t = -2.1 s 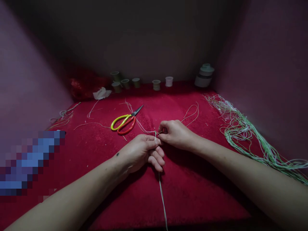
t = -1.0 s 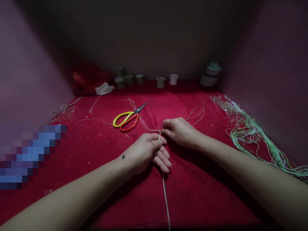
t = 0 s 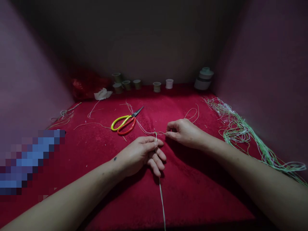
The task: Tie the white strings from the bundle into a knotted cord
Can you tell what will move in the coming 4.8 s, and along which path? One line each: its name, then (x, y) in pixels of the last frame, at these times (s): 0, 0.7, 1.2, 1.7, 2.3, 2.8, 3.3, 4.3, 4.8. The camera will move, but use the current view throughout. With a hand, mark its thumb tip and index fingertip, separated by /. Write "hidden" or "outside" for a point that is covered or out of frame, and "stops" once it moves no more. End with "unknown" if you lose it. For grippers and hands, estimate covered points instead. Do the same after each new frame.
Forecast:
left hand: (161, 143)/(165, 145) (155, 138)/(156, 140) (164, 147)/(171, 135) (123, 133)/(121, 140) (149, 138)/(146, 141) (156, 138)/(152, 141) (154, 139)/(152, 136) (162, 157)/(168, 167) (162, 160)/(167, 170)
right hand: (168, 133)/(170, 136) (166, 137)/(168, 140) (164, 133)/(166, 135) (167, 132)/(171, 134) (168, 139)/(161, 142) (160, 139)/(155, 137) (166, 134)/(162, 137) (166, 131)/(164, 133) (194, 113)/(195, 113)

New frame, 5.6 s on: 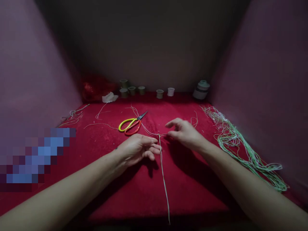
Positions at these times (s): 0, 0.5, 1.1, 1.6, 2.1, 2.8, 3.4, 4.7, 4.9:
left hand: (155, 141)/(159, 143) (162, 144)/(163, 145) (163, 144)/(163, 145) (163, 143)/(163, 148) (162, 140)/(165, 146) (163, 145)/(165, 148) (164, 147)/(170, 138) (156, 136)/(156, 142) (158, 135)/(159, 140)
right hand: (171, 132)/(167, 127) (163, 138)/(161, 137) (163, 135)/(164, 137) (165, 136)/(163, 137) (166, 137)/(166, 135) (167, 138)/(166, 136) (163, 132)/(165, 136) (167, 134)/(162, 134) (163, 137)/(159, 135)

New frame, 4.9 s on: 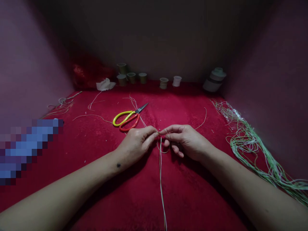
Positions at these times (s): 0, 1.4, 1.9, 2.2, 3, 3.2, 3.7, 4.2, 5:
left hand: (159, 135)/(160, 139) (165, 157)/(170, 168) (166, 160)/(168, 171) (156, 138)/(157, 144) (166, 148)/(165, 155) stops
right hand: (165, 137)/(161, 134) (188, 117)/(188, 118) (206, 108)/(207, 107) (182, 119)/(179, 117) (167, 137)/(163, 138) (165, 137)/(163, 139) (162, 136)/(165, 140) (163, 134)/(165, 141) (165, 135)/(166, 139)

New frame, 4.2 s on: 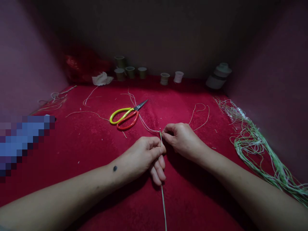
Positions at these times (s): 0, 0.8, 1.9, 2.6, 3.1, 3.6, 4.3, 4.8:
left hand: (168, 150)/(166, 156) (168, 150)/(167, 155) (168, 150)/(166, 158) (160, 143)/(161, 145) (172, 149)/(178, 139) (155, 186)/(155, 194) (150, 138)/(147, 142) (158, 139)/(154, 140)
right hand: (164, 134)/(166, 141) (166, 134)/(167, 139) (166, 137)/(166, 140) (166, 135)/(169, 141) (174, 127)/(170, 133) (174, 131)/(169, 136) (169, 138)/(173, 137) (174, 142)/(164, 143)

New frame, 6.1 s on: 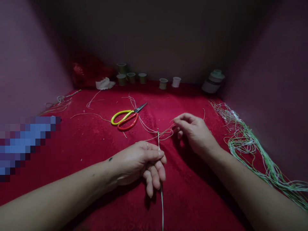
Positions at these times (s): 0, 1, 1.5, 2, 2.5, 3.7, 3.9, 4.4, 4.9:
left hand: (164, 154)/(166, 163) (155, 141)/(157, 147) (160, 148)/(163, 153) (165, 147)/(161, 155) (165, 145)/(162, 154) (164, 147)/(162, 155) (165, 146)/(162, 155) (167, 149)/(163, 158) (165, 150)/(160, 159)

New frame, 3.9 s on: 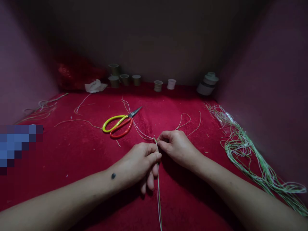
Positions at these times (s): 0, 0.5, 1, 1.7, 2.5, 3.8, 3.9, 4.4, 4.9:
left hand: (162, 155)/(159, 165) (164, 159)/(160, 169) (162, 160)/(158, 169) stops

